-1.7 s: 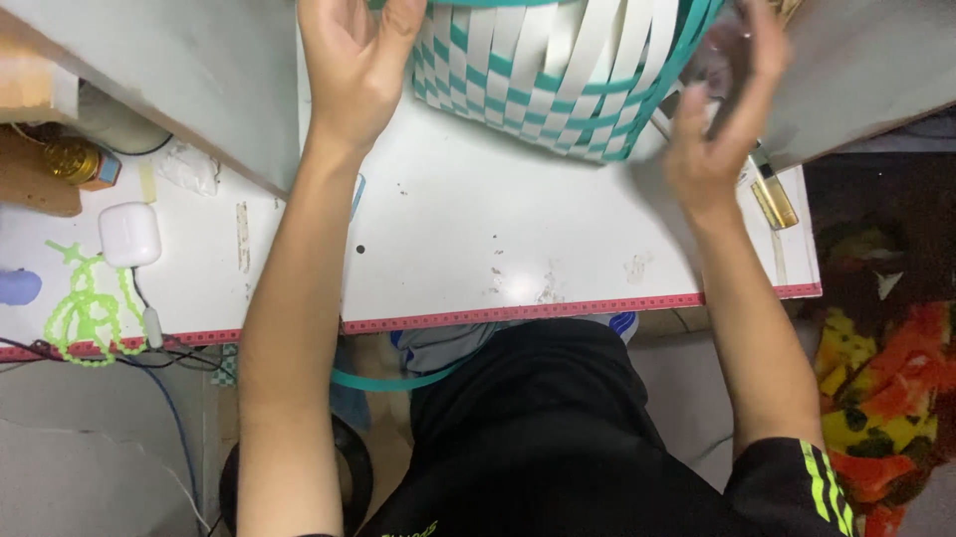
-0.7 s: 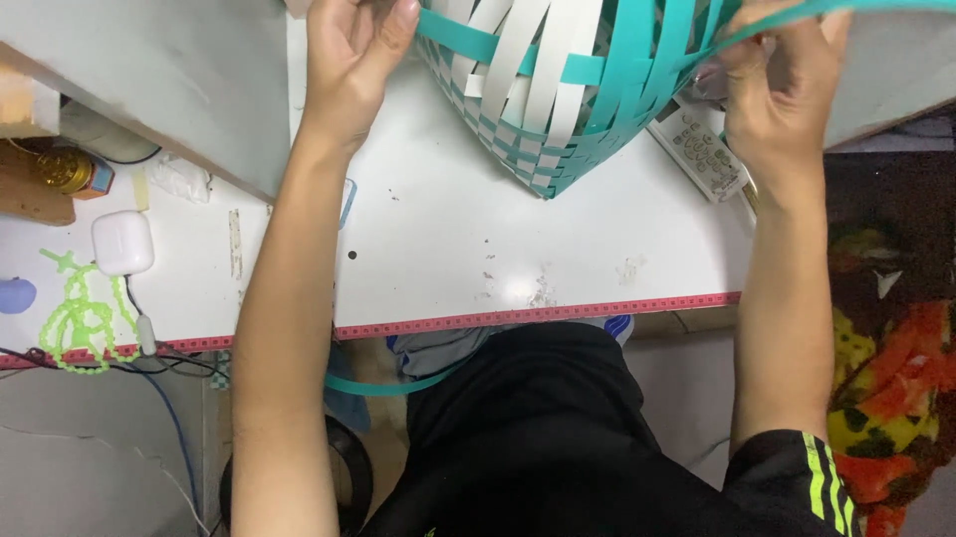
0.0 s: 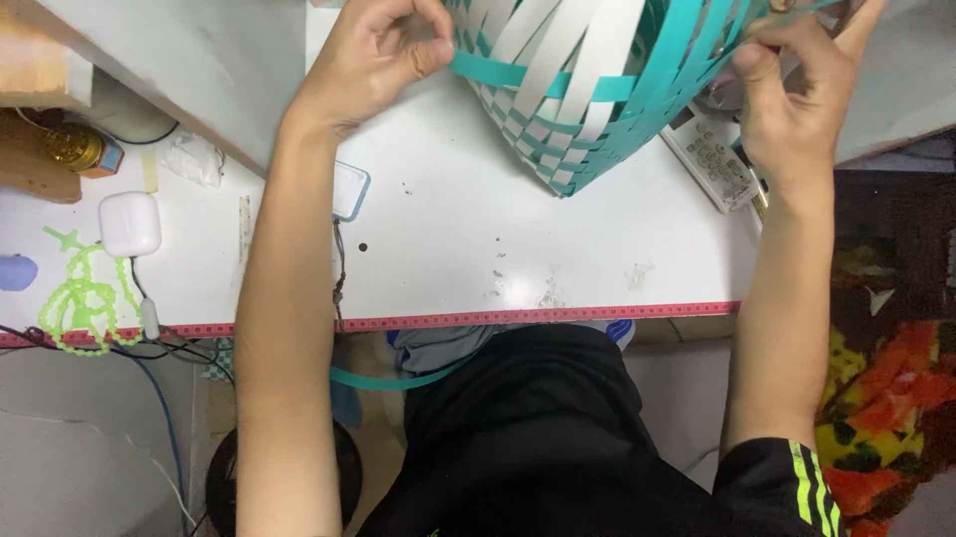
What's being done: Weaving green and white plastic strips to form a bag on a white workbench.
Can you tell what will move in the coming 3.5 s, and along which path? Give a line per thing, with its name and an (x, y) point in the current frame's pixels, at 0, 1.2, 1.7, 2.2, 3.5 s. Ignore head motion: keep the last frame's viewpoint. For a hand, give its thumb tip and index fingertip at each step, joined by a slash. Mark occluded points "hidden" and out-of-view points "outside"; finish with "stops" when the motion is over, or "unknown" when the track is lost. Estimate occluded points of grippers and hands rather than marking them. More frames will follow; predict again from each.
green and white woven bag: (583, 82) (597, 72) (598, 70) (604, 73) (604, 80)
green plastic weaving strip: (515, 76) hidden hidden (538, 84) (523, 81)
right hand: (744, 51)/(748, 58) (556, 131)/(541, 83) (563, 127)/(545, 83) (575, 150)/(558, 129) (683, 99)/(653, 83)

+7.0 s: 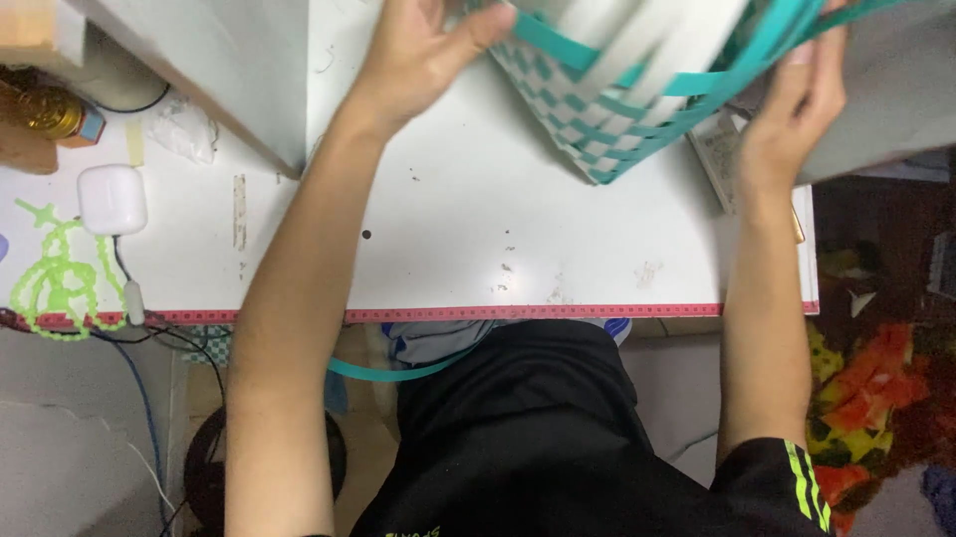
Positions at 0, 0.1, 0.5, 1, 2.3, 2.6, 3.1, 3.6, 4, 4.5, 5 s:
green and white woven bag: (635, 78) (643, 78) (657, 66) (609, 54) (606, 56) (616, 52) (624, 51) (632, 40) (606, 47) (596, 45) (608, 45)
green plastic weaving strip: hidden (596, 59) (628, 137) hidden (611, 175) (638, 160) (659, 144) (664, 145) (656, 153) (645, 163) (562, 132)
right hand: (806, 48)/outside (830, 35)/outside outside unknown

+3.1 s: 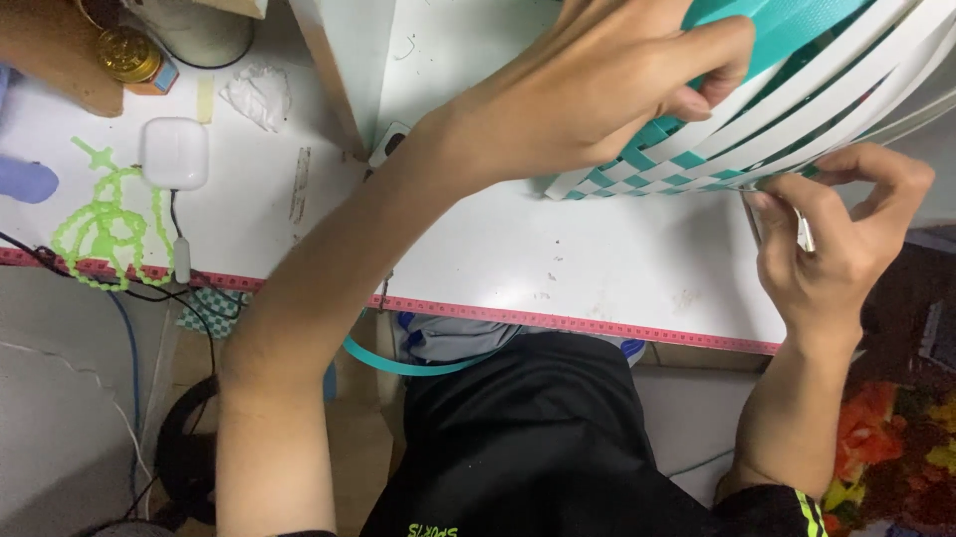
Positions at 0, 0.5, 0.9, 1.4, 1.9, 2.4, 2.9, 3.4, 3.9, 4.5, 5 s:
green and white woven bag: (754, 97) (756, 87) (716, 88) (725, 87) (748, 90) (747, 83) (707, 84) (671, 76) (666, 73) (682, 79) (678, 83)
green plastic weaving strip: (751, 188) (751, 189) (745, 196) (736, 205) (673, 165) (705, 126) (702, 94) (675, 46) (656, 50) (677, 91) (663, 120)
left hand: (671, 69)/(686, 93) (721, 77)/(749, 97) (770, 157)/(785, 160) (730, 79)/(708, 108) (716, 125)/(727, 124) (720, 108)/(702, 128) (646, 40)/(648, 56) outside outside (588, 13)/(590, 24) (584, 39)/(589, 45)
right hand: (766, 177)/(769, 183) (771, 174)/(771, 183) (794, 238)/(801, 199) (746, 193)/(742, 198) (688, 155)/(680, 154) (723, 119)/(698, 126) (919, 127)/(897, 102) (692, 151)/(834, 36) (848, 75)/(850, 45) (831, 87)/(804, 97) (816, 102)/(800, 130)

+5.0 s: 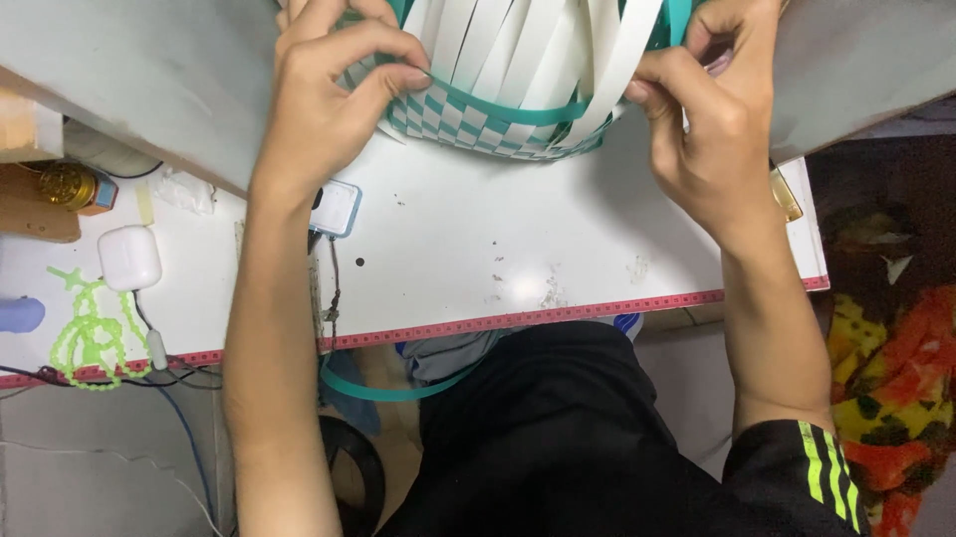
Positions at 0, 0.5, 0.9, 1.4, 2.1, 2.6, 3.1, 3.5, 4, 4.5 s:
green plastic weaving strip: (515, 115) (516, 128) (504, 108) (499, 109) (508, 111) (502, 144) (505, 124) (520, 140) (528, 96) (509, 82)
left hand: (420, 63)/(422, 68) (426, 69)/(420, 77) (420, 58)/(411, 67) (406, 58)/(395, 67) (359, 54)/(401, 42) (313, 34)/(379, 18) (356, 28)/(385, 35) (439, 99)/(442, 76) (470, 72)/(451, 79) (442, 56)/(432, 66)
right hand: (649, 57)/(647, 87) (643, 83)/(648, 95) (657, 73)/(641, 73) (643, 80)/(642, 69) (629, 87)/(654, 58) (631, 83)/(641, 82) (639, 74)/(648, 70) (651, 69)/(653, 54) (637, 81)/outside (587, 108)/(677, 44)

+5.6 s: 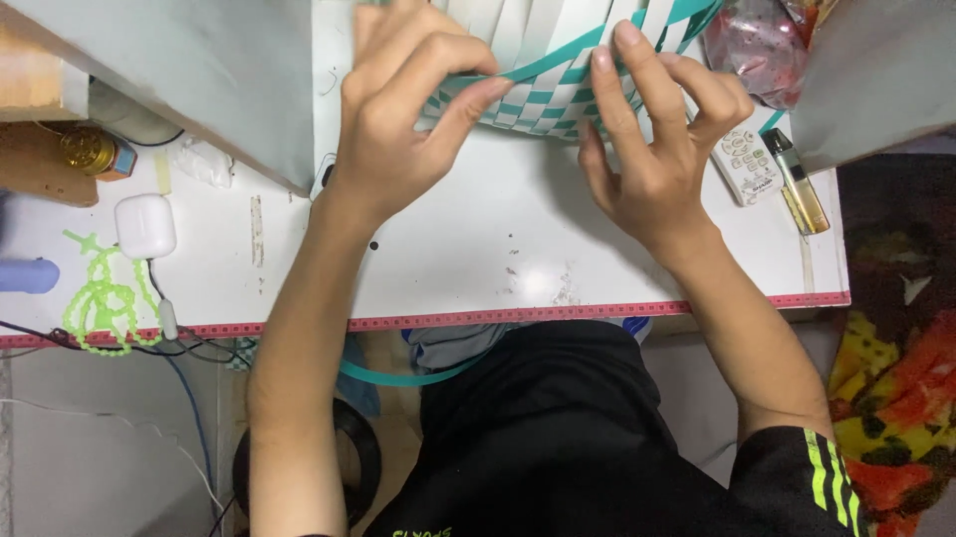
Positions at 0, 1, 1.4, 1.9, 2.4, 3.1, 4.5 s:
green and white woven bag: (560, 63) (547, 55) (555, 53) (527, 56) (526, 62) stops
green plastic weaving strip: (553, 60) (539, 53) (559, 56) (559, 100) (538, 156) (518, 72) (494, 99)
left hand: (503, 67)/(486, 76) (511, 72)/(529, 44) (524, 83)/(545, 45) (513, 81)/(554, 60) (565, 103)/(568, 88) (497, 101)/(530, 100) (499, 106)/(476, 99)
right hand: (602, 106)/(597, 56) (594, 85)/(585, 33) (587, 84)/(589, 29) (598, 73)/(600, 35) (587, 86)/(587, 49) (595, 81)/(604, 41) (535, 78)/(563, 80)

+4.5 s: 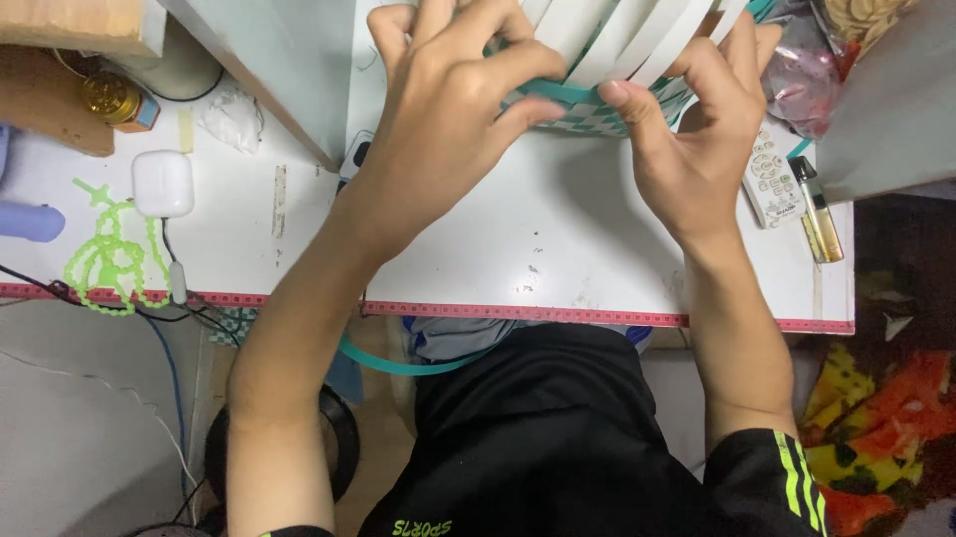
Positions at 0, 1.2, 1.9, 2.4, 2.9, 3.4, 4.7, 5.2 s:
green and white woven bag: (597, 60) (594, 59) (588, 59) (585, 61) (588, 59) (592, 57) (551, 80) (543, 81)
green plastic weaving strip: (565, 92) (574, 97) (572, 93) (569, 93) (576, 69) (618, 74) (565, 86) (551, 106)
left hand: (567, 101)/(550, 90) (550, 78)/(532, 92) (515, 71)/(594, 73) (559, 139)/(572, 144) (556, 100)/(562, 57) (604, 77)/(581, 77) outside (483, 87)/(523, 80)
right hand: (613, 75)/(633, 82) (607, 82)/(622, 76) (634, 70)/(634, 78) (655, 62)/(646, 72) (645, 59)/(639, 70) (664, 63)/(655, 53) (713, 85)/(719, 56) (658, 86)/(671, 67)

